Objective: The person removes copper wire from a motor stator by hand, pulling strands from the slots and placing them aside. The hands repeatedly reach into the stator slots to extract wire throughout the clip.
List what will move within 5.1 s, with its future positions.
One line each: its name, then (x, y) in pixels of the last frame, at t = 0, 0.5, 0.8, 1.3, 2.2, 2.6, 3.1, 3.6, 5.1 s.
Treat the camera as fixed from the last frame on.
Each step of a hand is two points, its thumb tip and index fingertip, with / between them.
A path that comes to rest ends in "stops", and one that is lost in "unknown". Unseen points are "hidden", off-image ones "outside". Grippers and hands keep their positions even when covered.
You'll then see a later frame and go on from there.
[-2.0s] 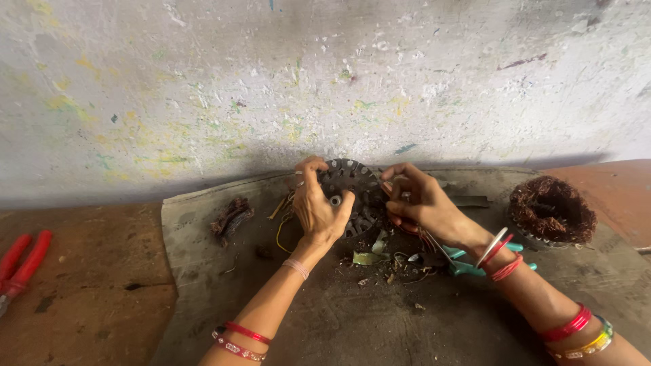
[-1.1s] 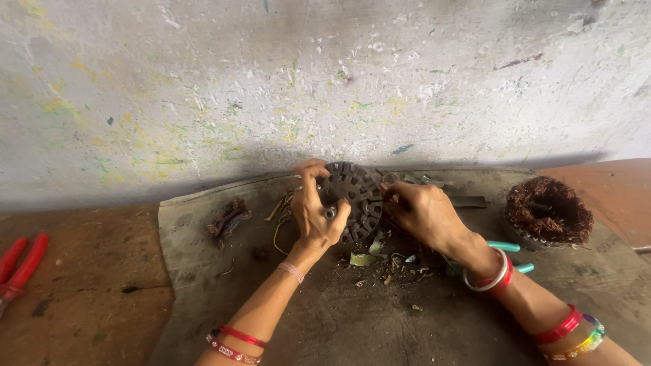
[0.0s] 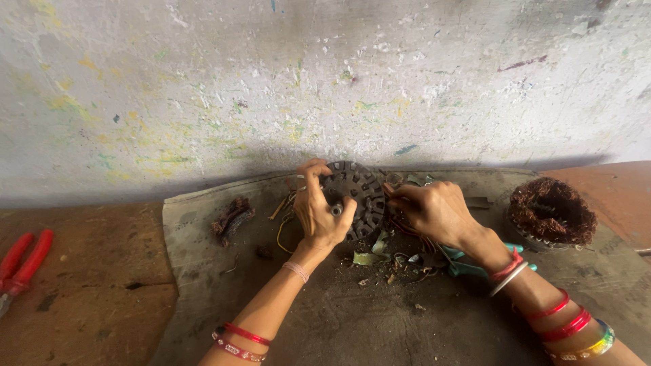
round dark slotted motor stator: (348, 201) (347, 199) (349, 197) (347, 201) (351, 205) (352, 207) (347, 204) (350, 204) (330, 196)
left hand: (346, 194)/(328, 173) (348, 189)/(323, 171) (350, 189)/(326, 170) (347, 196)/(327, 174) (347, 202)/(331, 177) (352, 202)/(335, 181) (344, 195)/(326, 173) (348, 199)/(332, 176) (314, 182)/(318, 176)
right hand: (399, 203)/(398, 199) (396, 189)/(391, 196) (398, 192)/(392, 202) (389, 203)/(386, 200) (396, 209)/(396, 194) (394, 201)/(400, 187) (397, 200)/(407, 180) (395, 205)/(393, 193) (385, 195)/(387, 198)

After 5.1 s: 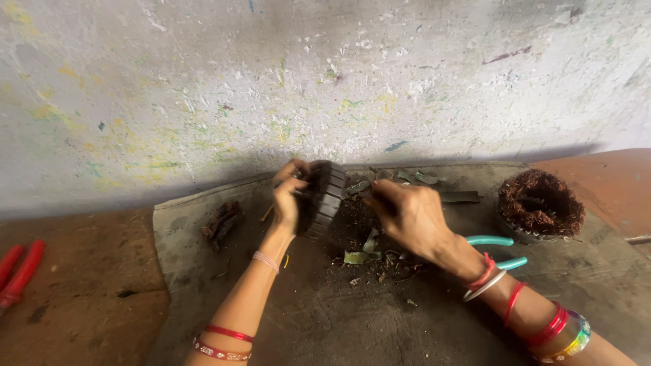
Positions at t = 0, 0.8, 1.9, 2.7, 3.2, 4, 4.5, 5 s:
round dark slotted motor stator: (319, 198) (344, 213) (328, 198) (324, 196) (329, 201) stops
thin copper wire strands: (366, 191) (381, 200) (375, 194) (375, 204) (387, 203) (377, 190) (387, 183) (403, 183)
left hand: (303, 184)/(307, 179) (358, 193)/(334, 167) (336, 181)/(302, 160) (331, 176)/(297, 162) (330, 182)/(309, 163) (338, 184)/(315, 164) stops
right hand: (373, 196)/(375, 199) (390, 215)/(381, 196) (379, 200)/(380, 205) (375, 208)/(398, 209) (385, 198)/(400, 186) (381, 197)/(387, 192) (393, 178)/(396, 181) (409, 186)/(416, 184)

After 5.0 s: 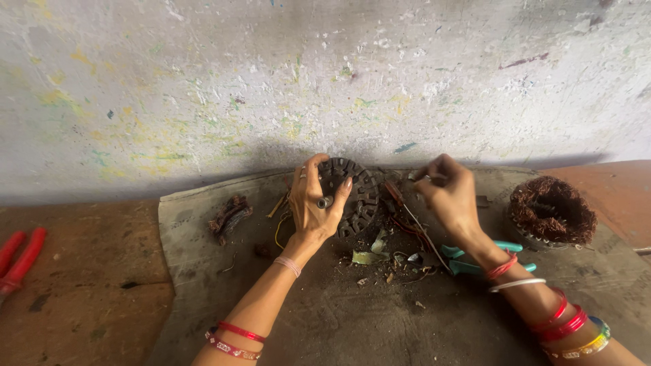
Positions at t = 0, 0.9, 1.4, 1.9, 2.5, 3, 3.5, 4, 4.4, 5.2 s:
round dark slotted motor stator: (343, 197) (343, 198) (342, 198) (343, 200) (323, 202) (331, 200) (335, 192) (332, 191) (330, 192) (344, 201)
thin copper wire strands: (414, 182) (406, 179) (401, 179) (383, 206) (364, 216) (379, 204) (390, 205) (384, 188) (382, 198) (380, 205)
left hand: (352, 180)/(326, 159) (351, 180)/(327, 160) (343, 179)/(325, 162) (345, 179)/(326, 161) (315, 182)/(316, 172) (330, 178)/(316, 165) (339, 169)/(310, 151) (336, 166)/(310, 155) (328, 171)/(314, 160) (341, 181)/(332, 163)
right hand: (420, 185)/(427, 184) (413, 172)/(409, 198) (407, 182)/(400, 195) (390, 214)/(390, 206) (367, 218)/(384, 219) (384, 204)/(391, 195) (395, 210)/(407, 213) (399, 181)/(393, 192) (388, 202)/(389, 189) (378, 209)/(386, 209)

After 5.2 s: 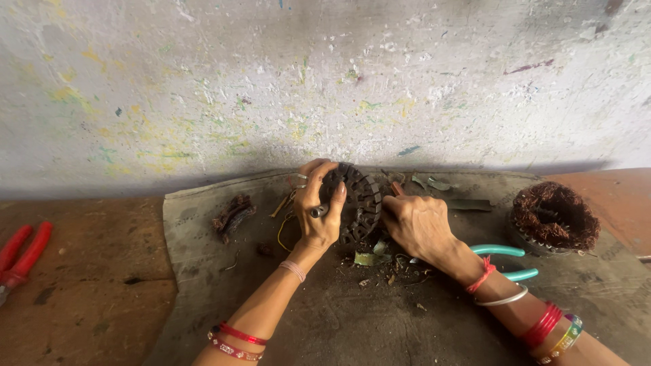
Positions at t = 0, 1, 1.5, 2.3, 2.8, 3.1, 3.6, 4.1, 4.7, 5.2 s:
thin copper wire strands: (382, 206) (384, 210) (379, 202) (389, 202) (390, 190) (388, 194) (389, 190) (388, 198) stops
right hand: (380, 211)/(389, 211) (389, 213)/(394, 210) (386, 198)/(376, 213) (393, 203)/(404, 194) (395, 198)/(394, 184) (393, 200)/(394, 192) (397, 195)/(391, 187) (391, 203)/(388, 205) (391, 216)/(393, 202) (393, 205)/(395, 188)

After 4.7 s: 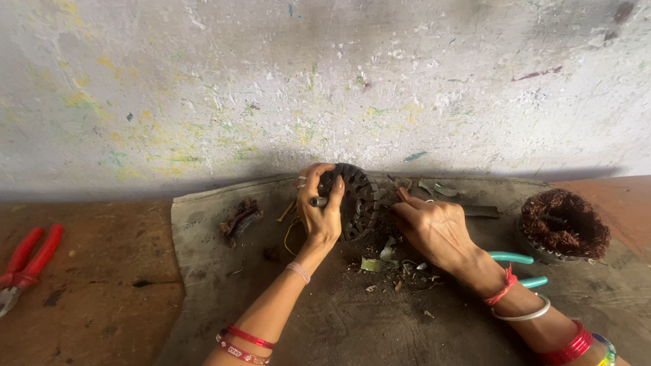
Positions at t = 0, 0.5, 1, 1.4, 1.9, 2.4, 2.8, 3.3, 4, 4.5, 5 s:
thin copper wire strands: (393, 209) (392, 205) (398, 195) (407, 189) (412, 192) (387, 210) (393, 207) (395, 209) (399, 221) (404, 225) (425, 205)
right hand: (398, 221)/(399, 207) (400, 210)/(401, 193) (405, 196)/(405, 193) (411, 191)/(410, 190) (419, 195)/(421, 189) (389, 209)/(385, 216) (399, 209)/(400, 202) (399, 214)/(403, 192) (405, 219)/(417, 221) (408, 226)/(424, 228) (427, 201)/(435, 213)

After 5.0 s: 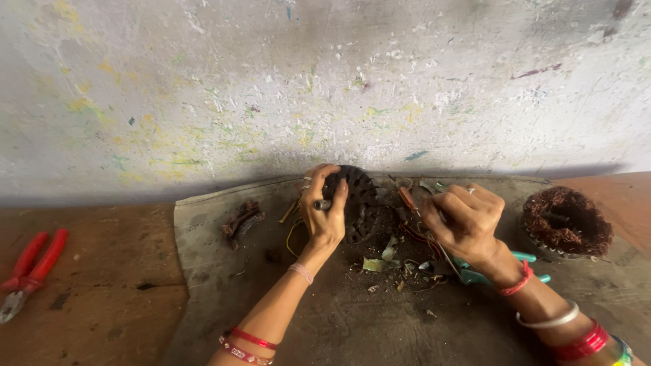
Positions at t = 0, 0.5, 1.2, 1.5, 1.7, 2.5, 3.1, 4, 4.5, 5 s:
round dark slotted motor stator: (346, 203) (352, 202) stops
thin copper wire strands: (426, 203) (387, 210) (396, 210) (399, 205) (404, 199) (394, 203) (391, 206) (411, 201) (394, 210) (391, 224)
left hand: (345, 183)/(339, 170) (352, 179)/(343, 170) (353, 182)/(344, 171) (356, 186)/(347, 173) (356, 183)/(346, 172) (360, 183)/(351, 174) (362, 181)/(350, 172) stops
right hand: (428, 199)/(436, 212) (390, 211)/(387, 218) (399, 218)/(404, 211) (408, 205)/(412, 206) (407, 200)/(416, 201) (403, 207)/(400, 200) (395, 205)/(390, 212) (416, 200)/(412, 211) (401, 211)/(405, 209) (397, 228)/(401, 198)

